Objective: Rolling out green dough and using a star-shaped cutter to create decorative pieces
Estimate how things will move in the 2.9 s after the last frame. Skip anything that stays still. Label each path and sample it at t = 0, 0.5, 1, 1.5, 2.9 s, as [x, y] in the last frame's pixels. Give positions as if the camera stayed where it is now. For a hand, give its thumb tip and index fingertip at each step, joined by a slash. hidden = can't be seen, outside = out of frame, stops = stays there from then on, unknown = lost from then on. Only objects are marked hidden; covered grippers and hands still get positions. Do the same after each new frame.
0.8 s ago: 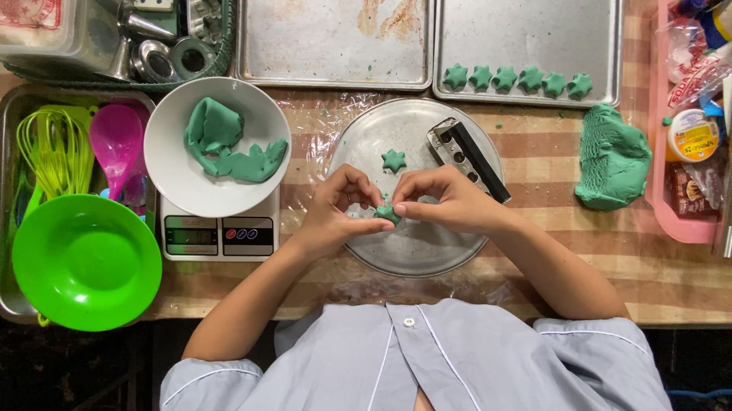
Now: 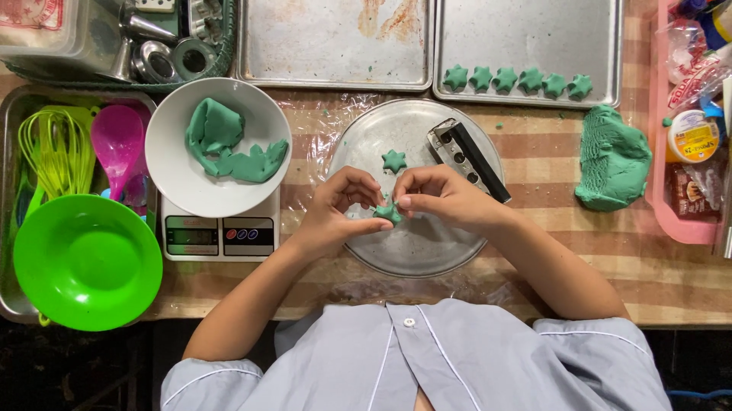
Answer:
green dough star: [388, 212] [385, 209] [383, 209] [383, 202] [373, 182]
left hand: [391, 226]/[377, 186] [389, 221]/[373, 182] [389, 222]/[375, 183] [383, 209]/[374, 174] [372, 193]/[365, 162]
right hand: [397, 202]/[397, 208] [395, 205]/[395, 205] [392, 212]/[395, 213] [402, 198]/[388, 177] [391, 185]/[395, 178]

